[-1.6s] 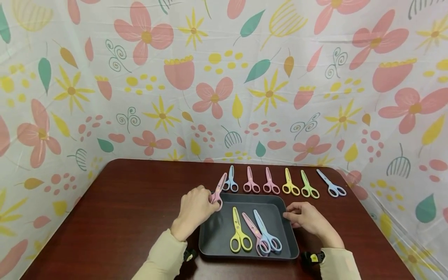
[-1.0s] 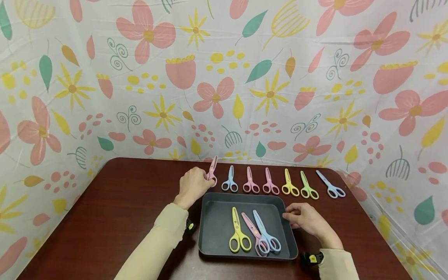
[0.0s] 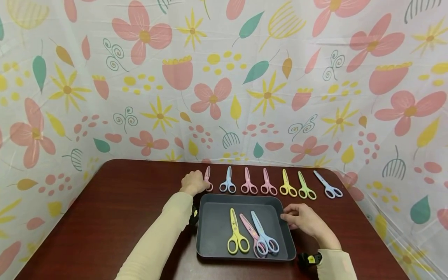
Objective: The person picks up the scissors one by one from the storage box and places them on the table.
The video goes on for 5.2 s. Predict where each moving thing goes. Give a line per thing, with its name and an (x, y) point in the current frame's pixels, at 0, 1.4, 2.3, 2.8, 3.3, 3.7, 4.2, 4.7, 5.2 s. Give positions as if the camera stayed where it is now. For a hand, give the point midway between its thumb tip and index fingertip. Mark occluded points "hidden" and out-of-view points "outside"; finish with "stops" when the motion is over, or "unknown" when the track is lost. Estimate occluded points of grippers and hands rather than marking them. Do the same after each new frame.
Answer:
left hand: (214, 185) (216, 187) (215, 185) (225, 193) (236, 209) (244, 225) (251, 239) (248, 242) (246, 240)

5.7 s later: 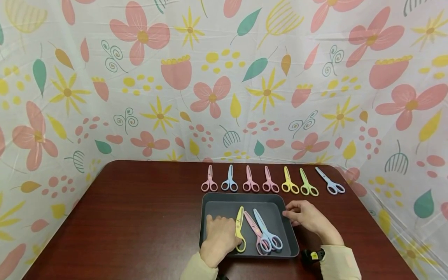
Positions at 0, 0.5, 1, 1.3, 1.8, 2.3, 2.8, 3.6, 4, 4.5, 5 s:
yellow scissors: (239, 229) (239, 228) (239, 227) (237, 223) (235, 208) (229, 196) (226, 193) (211, 187) (200, 180) (193, 178) (192, 176)
left hand: (243, 239) (242, 238) (241, 235) (240, 232) (237, 222) (234, 211) (232, 209) (217, 201) (208, 193) (200, 188) (197, 187)

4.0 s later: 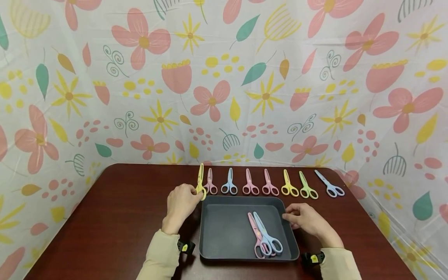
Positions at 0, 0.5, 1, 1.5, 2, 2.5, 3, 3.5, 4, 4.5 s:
yellow scissors: (200, 183) (192, 180) (192, 179) (190, 179) stops
left hand: (208, 195) (200, 191) (197, 190) (194, 189) (195, 190) (195, 190) (195, 190) (197, 188) (208, 187) (217, 194)

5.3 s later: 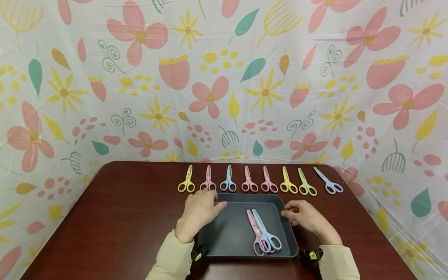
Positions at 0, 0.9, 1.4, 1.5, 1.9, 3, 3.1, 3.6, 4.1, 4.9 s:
light blue scissors: (264, 232) (264, 232) (264, 232) (265, 230) (266, 230) (265, 231) (266, 231) (268, 232) (265, 222) (246, 199)
pink scissors: (256, 232) (256, 232) (256, 232) (256, 232) (256, 232) (265, 222) (265, 222) (265, 220) (260, 236) (260, 236)
left hand: (229, 204) (259, 225) (279, 242) (280, 244) (280, 243) (269, 239) (269, 239) (268, 238) (266, 232) (250, 213)

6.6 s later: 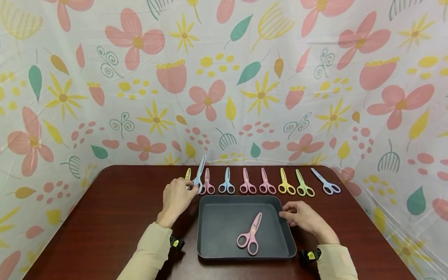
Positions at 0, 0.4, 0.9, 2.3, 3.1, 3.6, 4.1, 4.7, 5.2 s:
light blue scissors: (198, 177) (186, 175) (177, 177) (167, 181) stops
left hand: (204, 186) (191, 187) (181, 189) (172, 190) (172, 191) (172, 190) (179, 182) (203, 186) (229, 202)

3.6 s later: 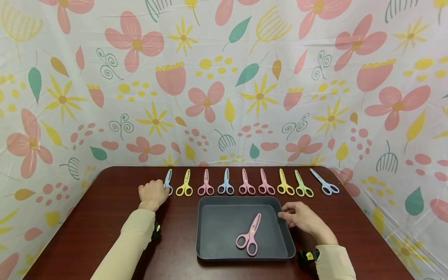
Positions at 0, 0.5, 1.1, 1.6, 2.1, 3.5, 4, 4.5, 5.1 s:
left hand: (172, 191) (178, 183) (203, 187) (228, 203) (246, 224) (258, 243) (256, 243) (253, 244) (252, 238)

